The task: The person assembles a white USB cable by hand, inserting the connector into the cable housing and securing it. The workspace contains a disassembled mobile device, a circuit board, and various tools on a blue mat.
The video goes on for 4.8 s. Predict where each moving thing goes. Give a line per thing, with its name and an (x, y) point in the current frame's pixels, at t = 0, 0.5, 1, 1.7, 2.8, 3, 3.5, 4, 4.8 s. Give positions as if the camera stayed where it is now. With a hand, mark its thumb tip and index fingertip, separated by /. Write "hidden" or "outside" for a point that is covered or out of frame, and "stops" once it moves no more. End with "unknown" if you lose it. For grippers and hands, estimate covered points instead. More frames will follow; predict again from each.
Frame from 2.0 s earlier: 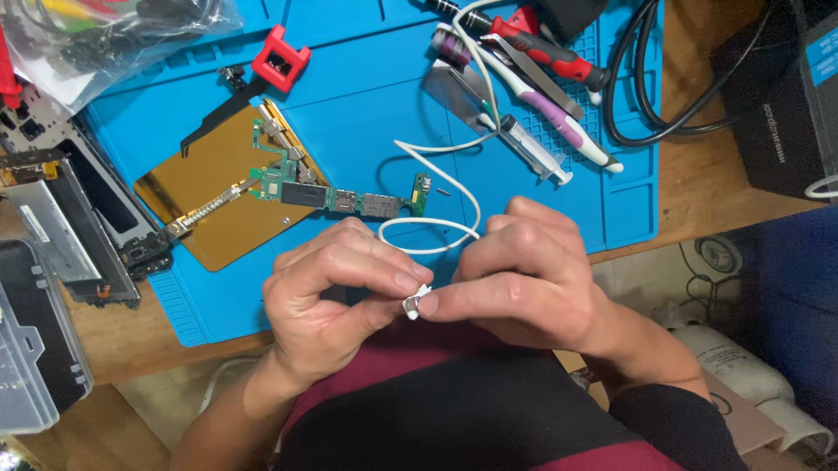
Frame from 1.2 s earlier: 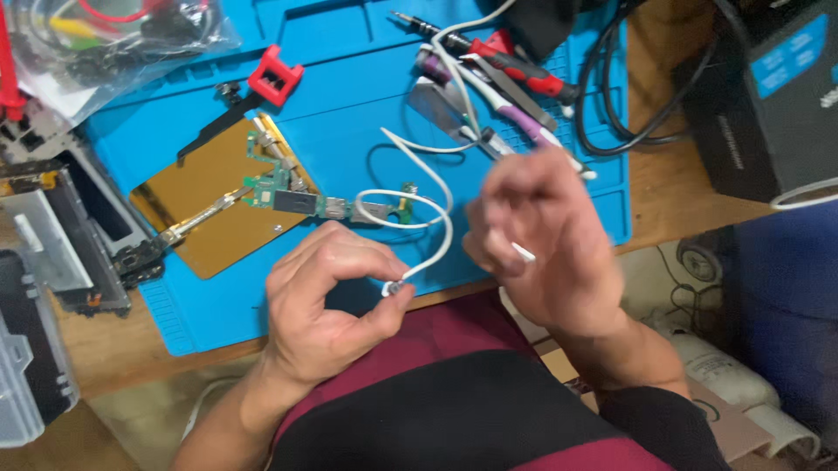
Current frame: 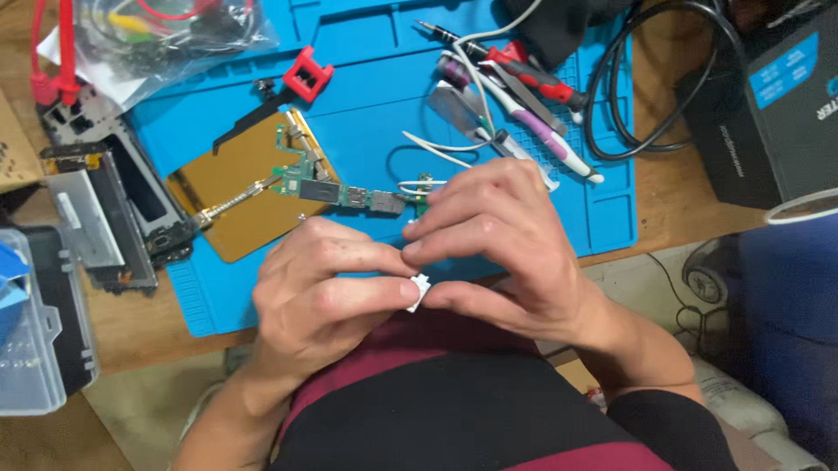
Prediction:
white plastic connector housing half: (418, 290) (406, 293) (384, 271) (381, 263) (405, 284) (401, 287) (401, 292) (402, 292) (393, 278)
left hand: (400, 298)/(412, 292) (402, 303)/(398, 270) (385, 282)/(378, 259) (383, 271)/(372, 254) (413, 294)/(410, 270) (413, 296)/(407, 275) (413, 299)/(407, 277) (415, 298)/(409, 277) (386, 288)/(392, 265)
right hand: (424, 299)/(413, 251) (417, 303)/(418, 277) (410, 253)/(422, 215) (443, 214)/(466, 215) (439, 270)/(414, 279) (437, 277)/(405, 280) (440, 265)/(408, 281) (436, 269)/(408, 287) (447, 275)/(437, 273)

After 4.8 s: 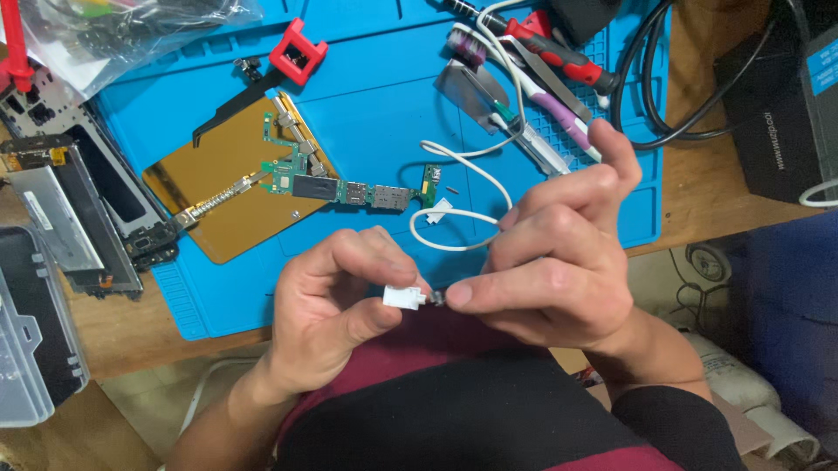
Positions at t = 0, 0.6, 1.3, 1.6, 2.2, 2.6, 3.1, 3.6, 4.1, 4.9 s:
white USB cable: (478, 169) (456, 176) (447, 178) (446, 176) (454, 176) (450, 184) (456, 177) (457, 178) (457, 177) (466, 176)
white plastic connector housing half: (403, 298) (421, 313) (419, 306) (422, 314) (426, 324) (427, 330) (435, 332) (434, 332) (421, 341) (439, 326)
left hand: (395, 313)/(402, 281) (410, 319)/(393, 311) (392, 310)/(399, 317) (390, 320)/(395, 311) (403, 330)/(416, 318) (409, 339)/(407, 325) (425, 330)/(417, 332) (414, 334)/(419, 326) (424, 337)/(406, 320) (404, 318)/(428, 323)
right hand: (465, 300)/(454, 295) (441, 311)/(446, 299) (439, 305)/(440, 300) (442, 303)/(439, 303) (467, 292)/(428, 315) (467, 284)/(443, 328) (465, 323)/(459, 338) (463, 323)/(457, 333) (460, 329)/(424, 323) (477, 316)/(451, 321)

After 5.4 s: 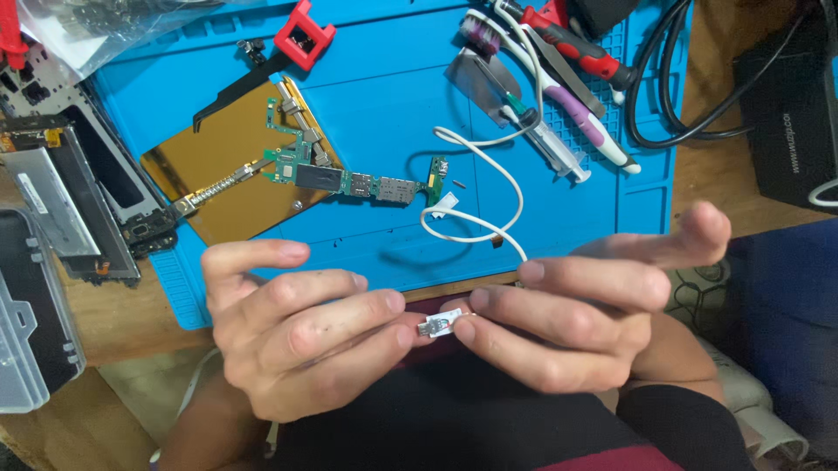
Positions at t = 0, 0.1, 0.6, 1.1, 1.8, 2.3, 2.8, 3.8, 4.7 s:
white USB cable: (491, 160) (494, 160) (478, 169) (457, 154) (452, 149) (459, 151) (465, 152) (476, 152) (482, 147)
white plastic connector housing half: (443, 323) (447, 325) (417, 305) (401, 286) (401, 274) (409, 281) (411, 285) (427, 269) (445, 258)
white plastic connector housing half: (444, 204) (444, 204) (444, 204) (444, 204) (540, 234) hidden hidden hidden hidden
left hand: (414, 329)/(413, 334) (453, 358)/(399, 316) (431, 310)/(420, 286) (409, 287)/(396, 271) (413, 285)/(400, 259) (421, 287)/(405, 264) (423, 293)/(410, 268) (425, 285)/(424, 262) (438, 271)/(418, 260)
right hand: (521, 312)/(465, 321) (542, 319)/(470, 320) (470, 314)/(448, 307) (452, 217)/(474, 209) (562, 225)/(550, 222) (437, 281)/(428, 240) (435, 291)/(443, 275) (434, 287)/(458, 265) (450, 260)/(471, 257)

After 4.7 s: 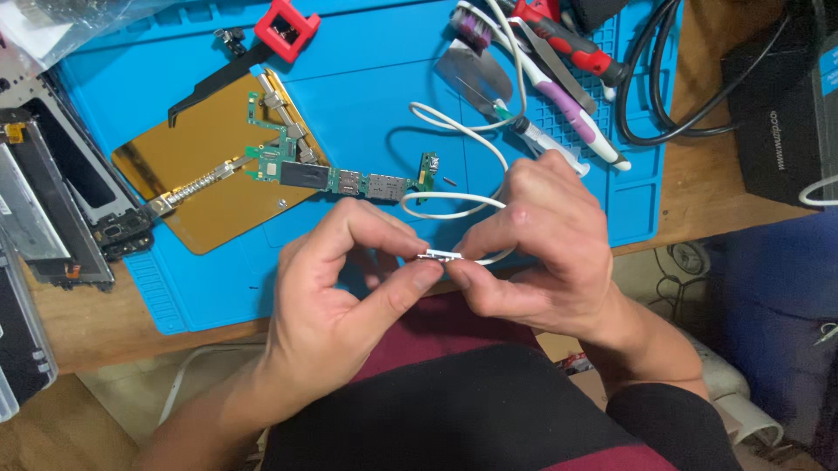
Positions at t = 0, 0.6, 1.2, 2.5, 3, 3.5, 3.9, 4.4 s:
white USB cable: (479, 139) (482, 148) (502, 132) (489, 155) (456, 167) (460, 165) (465, 163) (496, 156)
white plastic connector housing half: (441, 254) (476, 276) (472, 296) (464, 283) (479, 290) (480, 298) (495, 296) (495, 297)
left hand: (434, 267)/(413, 256) (455, 285)/(444, 279) (468, 293)/(453, 277) (445, 284)/(432, 283) (476, 294)/(453, 263) (483, 291)/(466, 286) (477, 292)/(475, 294) (483, 290)/(463, 290)
right hand: (447, 256)/(468, 253) (474, 284)/(468, 262) (467, 287)/(475, 264) (453, 284)/(467, 273) (490, 287)/(494, 291) (488, 292)/(495, 291) (480, 299)/(491, 296) (490, 301)/(489, 290)

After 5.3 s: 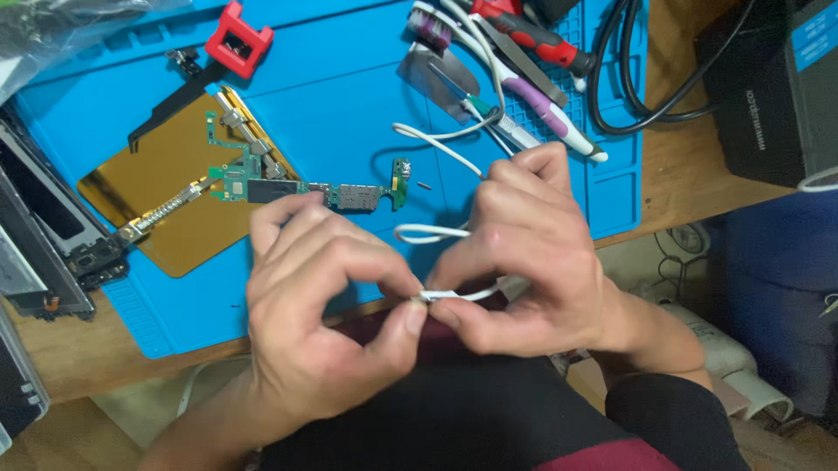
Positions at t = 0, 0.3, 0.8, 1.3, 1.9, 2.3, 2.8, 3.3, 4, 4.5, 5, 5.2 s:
white USB cable: (448, 152) (446, 152) (462, 163) (436, 154) (419, 157) (401, 170) (432, 160) (438, 162) (438, 165) (432, 170) (436, 163) (433, 160)
white plastic connector housing half: (439, 294) (421, 284) (408, 300) (415, 287) (422, 296) (426, 315) (399, 289) (398, 277) (410, 293) (419, 306) (417, 312) (416, 314)
white plastic connector housing half: hidden hidden hidden hidden hidden hidden (550, 200) (550, 200) (416, 294) (424, 295) (424, 295) (415, 294)
left hand: (420, 288)/(404, 296) (404, 290)/(386, 287) (395, 311)/(387, 298) (396, 302)/(382, 296) (430, 313)/(403, 269) (416, 325)/(419, 340) (378, 293)/(391, 297) (371, 288)/(387, 287) (390, 309)/(406, 308) (395, 314)/(411, 306) (412, 302)/(384, 301) (420, 301)/(382, 296)
right hand: (430, 306)/(429, 283) (415, 297)/(427, 271) (411, 314)/(415, 272) (407, 298)/(424, 281) (431, 298)/(448, 292) (431, 313)/(450, 307) (519, 221)/(498, 140) (481, 216)/(497, 164) (427, 318)/(423, 294) (442, 306)/(438, 301) (436, 297)/(437, 302) (437, 290)/(433, 299)

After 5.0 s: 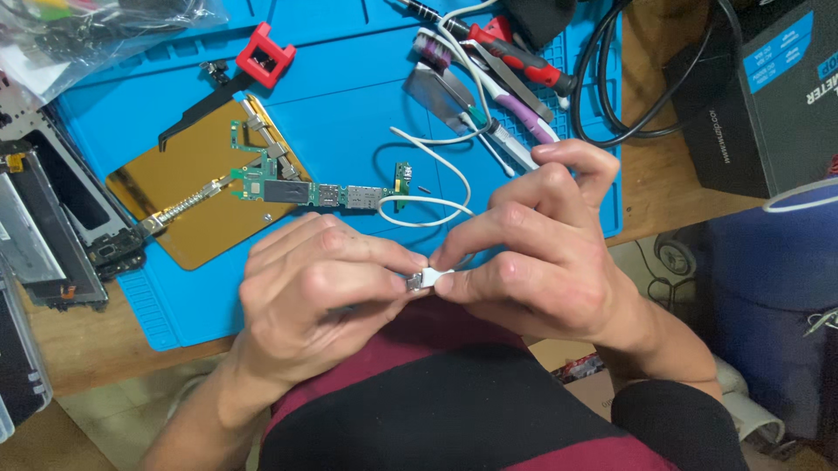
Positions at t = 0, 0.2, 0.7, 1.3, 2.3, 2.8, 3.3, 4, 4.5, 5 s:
white plastic connector housing half: (426, 292) (425, 294) (423, 299) (428, 291) (433, 274) (423, 280) (428, 306) (424, 319) (416, 301) (415, 285)
white plastic connector housing half: (433, 277) (425, 277) (431, 289) (432, 280) (435, 263) (433, 276) (438, 297) (437, 306) (431, 293) (422, 274)
left hand: (422, 285)/(399, 282) (429, 286)/(396, 277) (433, 300)/(412, 271) (439, 304)/(414, 277) (433, 283)/(403, 255) (435, 290)/(412, 255) (435, 311)/(426, 276) (444, 309)/(421, 284) (430, 315)/(414, 265) (419, 288)/(405, 259)
right hand: (444, 278)/(444, 286) (445, 272)/(440, 283) (452, 302)/(438, 294) (442, 297)/(445, 265) (443, 281)/(447, 256) (449, 289)/(449, 272) (453, 304)/(453, 295) (456, 316)/(472, 312) (446, 309)/(446, 297) (447, 293)/(454, 254)

